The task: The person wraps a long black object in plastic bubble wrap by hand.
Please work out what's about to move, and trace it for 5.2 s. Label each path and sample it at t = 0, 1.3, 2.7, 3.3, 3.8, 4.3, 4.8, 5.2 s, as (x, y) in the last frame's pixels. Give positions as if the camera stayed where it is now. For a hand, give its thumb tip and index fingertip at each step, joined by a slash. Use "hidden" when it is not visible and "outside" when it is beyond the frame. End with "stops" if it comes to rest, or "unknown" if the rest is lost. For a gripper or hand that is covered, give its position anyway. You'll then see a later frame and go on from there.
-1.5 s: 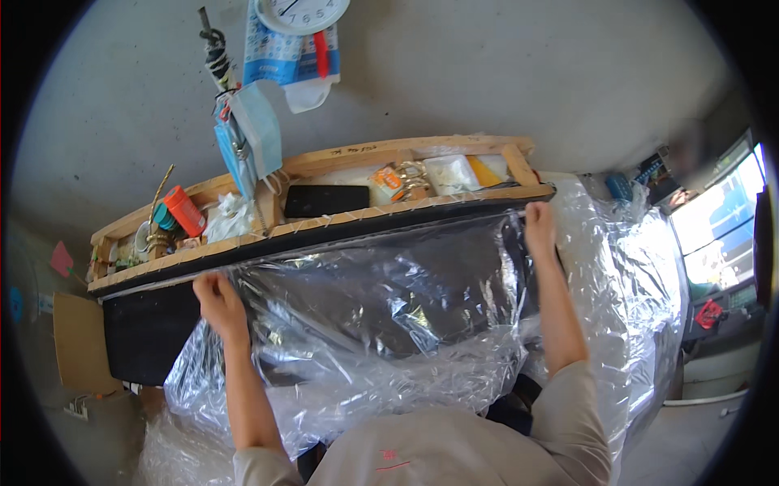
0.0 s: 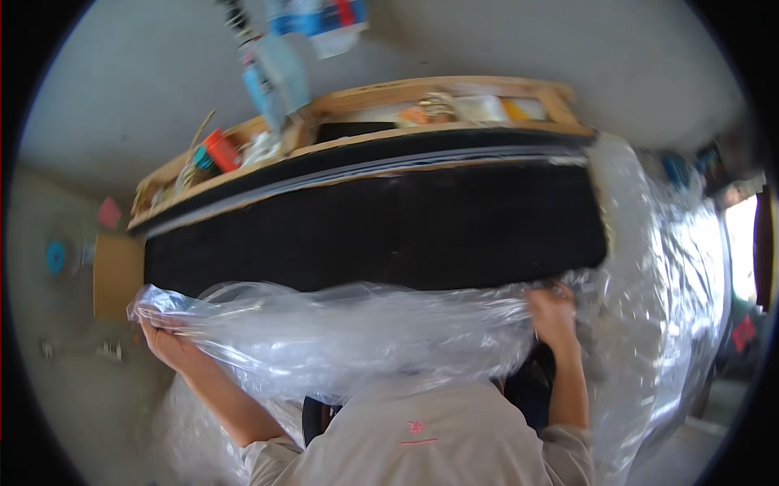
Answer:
large clear plastic sheet: (359, 334) (659, 400) (569, 304) (584, 280) (582, 313) (576, 299) (545, 311) (580, 296)
left hand: (154, 316)/(164, 313) (491, 389)/(495, 387) (264, 255)/(239, 241) (239, 256)/(233, 238) (259, 232)/(237, 218) (256, 222)/(236, 211) (267, 220)/(243, 210) (290, 216)/(255, 201)
right hand: (536, 300)/(531, 293) (727, 376)/(728, 375) (604, 235)/(624, 236) (641, 225)/(649, 231) (628, 339)/(634, 338) (624, 260)/(636, 267) (647, 288)/(660, 286) (682, 277)/(676, 268)

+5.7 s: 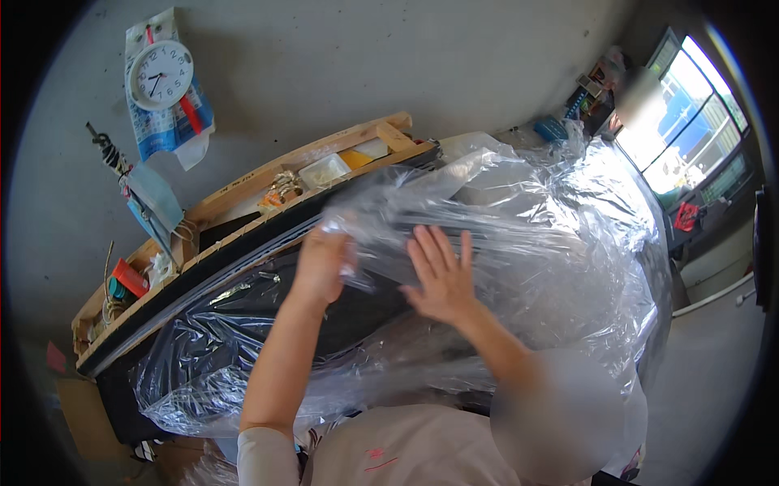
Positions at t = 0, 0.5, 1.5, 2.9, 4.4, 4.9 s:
large clear plastic sheet: (426, 316) (359, 325) (318, 356) (304, 345) (371, 347) (371, 360)
left hand: (347, 228)/(349, 223) (221, 250)/(228, 236) (171, 397)/(161, 389) (171, 340)/(183, 347) (123, 406)/(122, 407) outside
right hand: (431, 264)/(431, 237) (417, 326)/(400, 266) (392, 256)/(393, 232) (215, 393)/(195, 365) (426, 239)/(445, 216) (416, 212)/(417, 207)

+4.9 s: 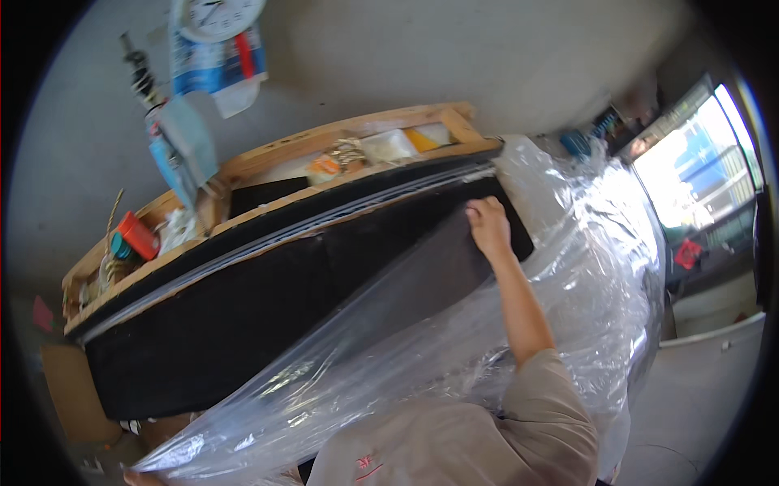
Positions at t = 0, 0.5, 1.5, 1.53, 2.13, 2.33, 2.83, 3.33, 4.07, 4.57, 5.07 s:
large clear plastic sheet: (408, 352) (269, 335) (349, 313) (347, 321) (318, 398) (322, 403) (318, 373) (306, 436) (300, 439) (380, 364) (338, 355)
left hand: (128, 465)/(124, 467) (96, 343)/(98, 345) (100, 349)/(101, 346) (100, 363)/(100, 359) (229, 334)/(214, 307) (258, 331)/(236, 318) (275, 370)/(273, 367) (254, 368)/(261, 360) unknown
right hand: (473, 208)/(474, 202) (517, 167)/(517, 161) (509, 183)/(514, 174) (503, 190)/(505, 181) (312, 381)/(303, 401) (334, 362)/(321, 361) (328, 309)/(318, 292) (296, 349)/(283, 308) (649, 128)/(662, 128) (512, 301)/(522, 287) (512, 217)/(511, 215)

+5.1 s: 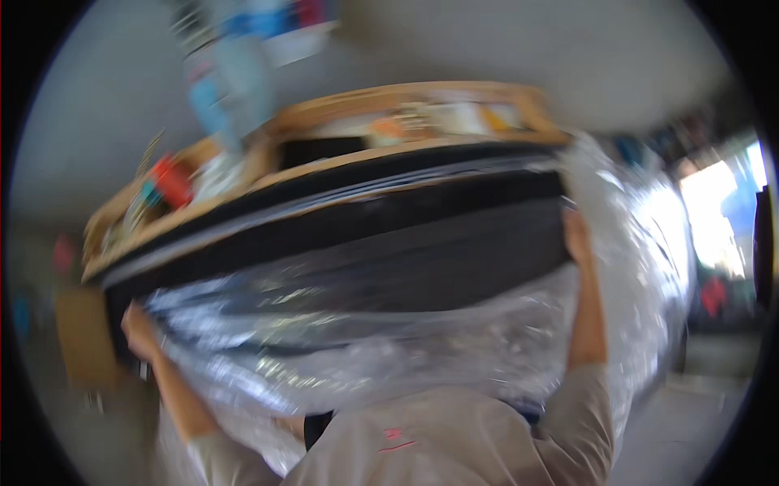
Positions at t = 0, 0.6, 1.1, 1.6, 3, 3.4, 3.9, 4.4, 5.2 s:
large clear plastic sheet: (371, 322) (319, 324) (313, 347) (446, 335) (383, 324) (342, 292) (374, 271) (424, 330) (431, 300)
left hand: (145, 315)/(136, 301) (145, 293)/(152, 300) (150, 296)/(151, 294) (140, 309)/(140, 312) (139, 354)/(138, 345) (145, 266)/(140, 271) (148, 268)/(142, 267) (219, 326)/(216, 331) (163, 309)/(162, 304)
right hand: (567, 216)/(566, 213) (316, 386)/(303, 378) (491, 339)/(485, 329) (717, 269)/(719, 265) (607, 187)/(599, 177) (568, 161)/(573, 161) (569, 157)/(575, 156) (518, 198)/(519, 202) (338, 326)/(335, 323)

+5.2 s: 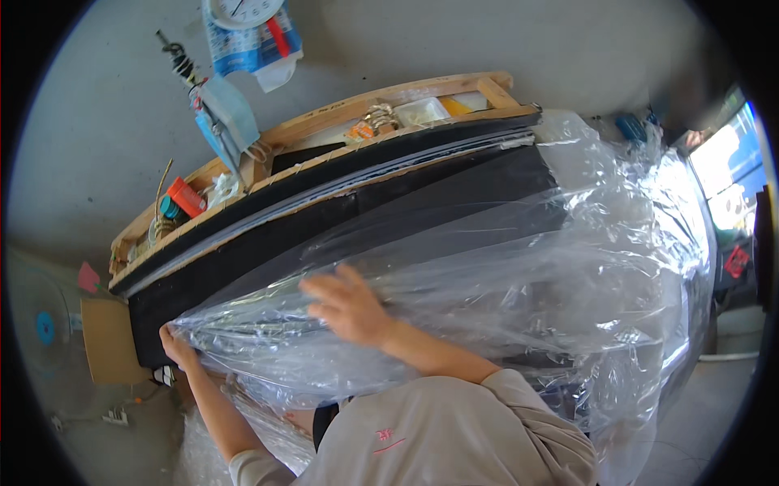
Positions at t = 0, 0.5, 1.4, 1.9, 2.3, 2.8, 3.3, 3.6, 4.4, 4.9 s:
large clear plastic sheet: (426, 298) (421, 263) (450, 297) (442, 299) (438, 292) (442, 309) (367, 317) (327, 286) (424, 283) (467, 298)
left hand: (169, 326)/(168, 322) (168, 324)/(166, 323) (163, 330)/(160, 328) (157, 341)/(153, 340) (156, 340)/(152, 338) (133, 356)/(136, 358) (154, 378)/(155, 370) (157, 288)/(156, 291) (118, 322)/(108, 322) (467, 211)/(460, 212)
right hand: (322, 315)/(318, 311) (629, 82)/(636, 88) (579, 224)/(585, 215) (570, 260)/(574, 250) (558, 232)/(567, 219) (515, 223)/(524, 200) (548, 152)/(546, 148) (529, 141)/(531, 142) (560, 195)/(565, 184) (531, 189)/(535, 178)

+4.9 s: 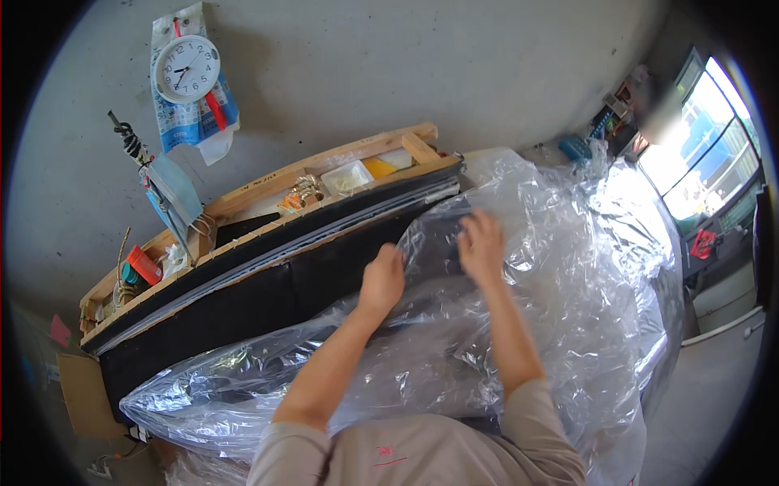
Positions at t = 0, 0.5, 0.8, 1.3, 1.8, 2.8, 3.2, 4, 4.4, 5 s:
large clear plastic sheet: (414, 346) (362, 364) (379, 361) (362, 354) (377, 374) (290, 341) (309, 333) (371, 382) (404, 368) (397, 376)
left hand: (405, 264)/(399, 266) (143, 398)/(145, 402) (143, 395)/(143, 397) (144, 396)/(145, 397) (154, 451)/(152, 454) (141, 325)/(136, 328) (95, 388)/(87, 385) (288, 354)/(282, 344) (194, 353)/(201, 344) (125, 379)/(128, 384)
right hand: (470, 234)/(473, 223) (403, 317)/(405, 290) (437, 272)/(449, 257) (457, 335)/(465, 312) (400, 286)/(404, 267) (460, 188)/(464, 189) (442, 224)/(448, 213) (362, 367)/(350, 329) (465, 327)/(469, 317) (431, 285)/(439, 254)

